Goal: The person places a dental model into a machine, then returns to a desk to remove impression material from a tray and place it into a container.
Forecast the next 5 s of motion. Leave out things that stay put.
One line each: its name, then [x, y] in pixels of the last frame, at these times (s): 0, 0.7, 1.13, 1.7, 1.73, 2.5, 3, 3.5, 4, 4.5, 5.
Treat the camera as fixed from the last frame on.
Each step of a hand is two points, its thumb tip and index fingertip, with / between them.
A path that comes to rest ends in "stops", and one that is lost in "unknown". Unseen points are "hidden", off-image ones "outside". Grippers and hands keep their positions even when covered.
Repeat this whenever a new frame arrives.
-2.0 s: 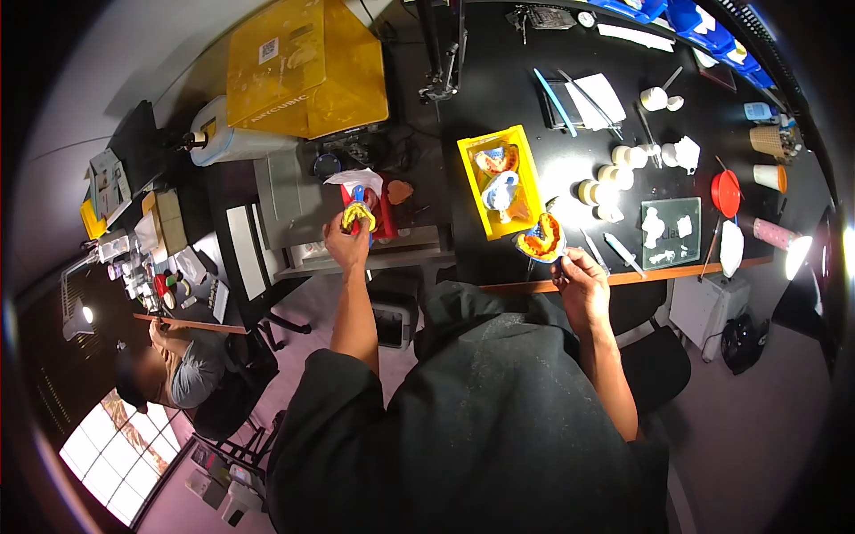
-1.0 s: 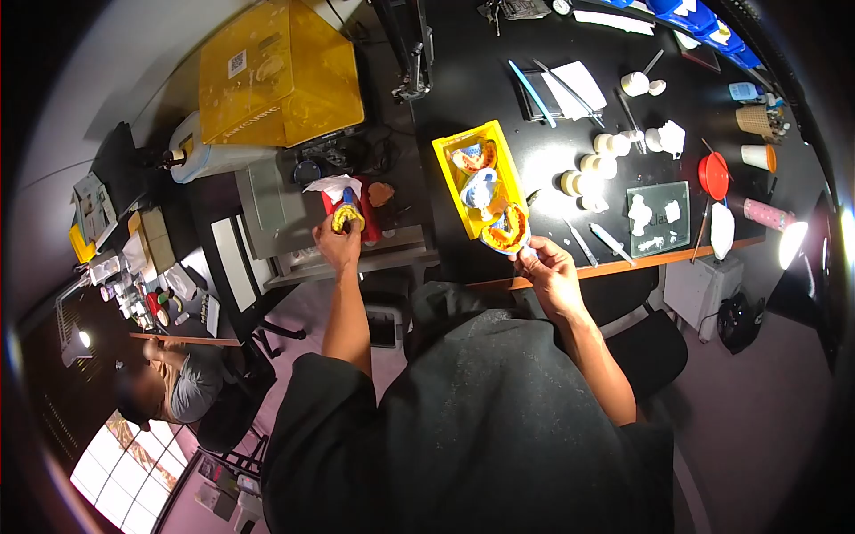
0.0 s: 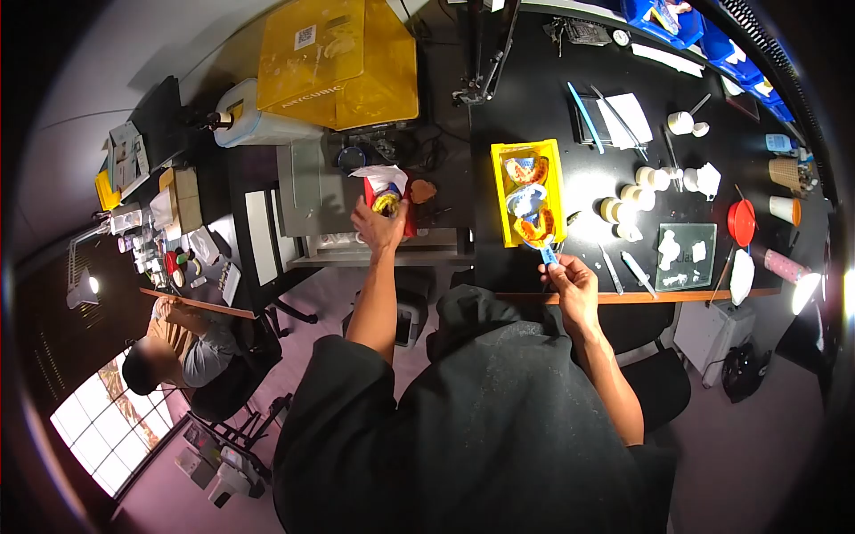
small white dental model: hidden hidden hidden hidden hidden hidden hidden [388, 178] [352, 209] [334, 241] [320, 269]
folded white paper slip: hidden hidden hidden hidden hidden hidden hidden hidden [315, 280] [345, 278] [325, 240]
left hand: [404, 207]/[356, 197] [409, 208]/[367, 196] [397, 215]/[373, 204] [373, 203]/[371, 190] [373, 201]/[372, 187] [390, 192]/[387, 184] [389, 183]/[392, 175] [383, 177]/[386, 174] [347, 214]/[349, 212] [326, 280]/[330, 287] [316, 271]/[320, 267]

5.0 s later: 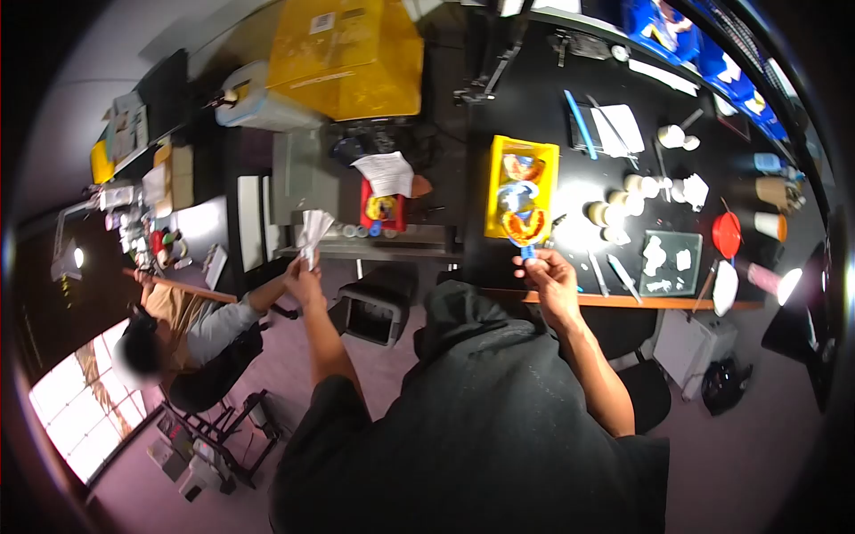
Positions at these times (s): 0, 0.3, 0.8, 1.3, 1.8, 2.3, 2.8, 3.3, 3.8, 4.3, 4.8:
yellow dental impression in blue tray: [379, 210] [379, 210] [379, 210] [379, 210] [379, 210] [379, 210] [268, 218] hidden hidden hidden hidden
red plastic bin: [383, 207] [383, 207] [383, 207] [383, 207] [383, 207] [379, 196] [276, 208] [203, 205] stops
crumpled white paper sheet: [385, 172] [385, 172] [385, 172] [385, 172] [385, 172] [385, 172] [243, 184] [170, 197] [160, 198] [165, 187] hidden
small white dental model: [307, 256] [321, 244] [339, 183] [504, 162] [374, 206] [382, 197] [269, 206] hidden hidden hidden hidden
folded white paper slip: [315, 228] [343, 190] [343, 190] [343, 190] [343, 190] [343, 190] [343, 190] [343, 190] [343, 190] [345, 186] [331, 186]
left hand: [303, 259]/[308, 254] [313, 242]/[322, 236] [333, 186]/[342, 183] [488, 162]/[485, 161] [386, 196]/[370, 198] [396, 211]/[364, 189] [288, 214]/[257, 208] [203, 205]/[184, 209] [195, 210]/[172, 213] [356, 201]/[336, 191] [334, 197]/[329, 199]
right hand: [531, 260]/[527, 256] [528, 254]/[524, 253] [527, 251]/[527, 252] [532, 254]/[527, 254] [526, 257]/[524, 253] [525, 257]/[523, 254] [526, 257]/[523, 255] [527, 252]/[524, 253] [525, 250]/[522, 251] [525, 249]/[521, 253] [536, 267]/[540, 269]

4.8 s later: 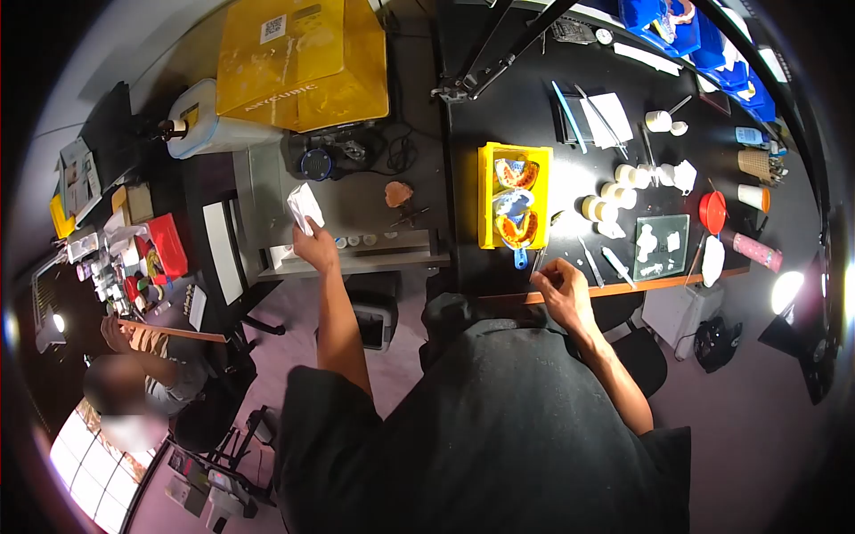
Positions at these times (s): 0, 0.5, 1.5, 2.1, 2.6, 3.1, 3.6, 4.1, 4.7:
orange dental impression in blue tray: [517, 232] [517, 232] [517, 232] [517, 232] [531, 238] [555, 235] [489, 177] [293, 223] [284, 200]
yellow plastic bin: [514, 196] [514, 196] [514, 196] [514, 196] [517, 194] [521, 196] [495, 202] [298, 229] [293, 207]
folded white paper slip: [305, 208] [545, 257] [533, 170] [535, 177] [535, 177] [535, 177] [522, 184] [305, 218] [295, 198]
left hand: [309, 219]/[304, 221] [550, 307]/[543, 258] [440, 231]/[433, 235] [513, 246]/[477, 205] [508, 226]/[487, 217] [504, 223]/[489, 219] [465, 231]/[456, 225] [288, 252]/[283, 250] [280, 227]/[273, 224]
right hand: [537, 276]/[541, 276] [535, 280]/[536, 259] [545, 184]/[551, 181] [574, 227]/[578, 206] [534, 263]/[545, 254] [560, 269]/[562, 267] [573, 232]/[574, 228] [588, 268]/[589, 269] [588, 269]/[588, 270]

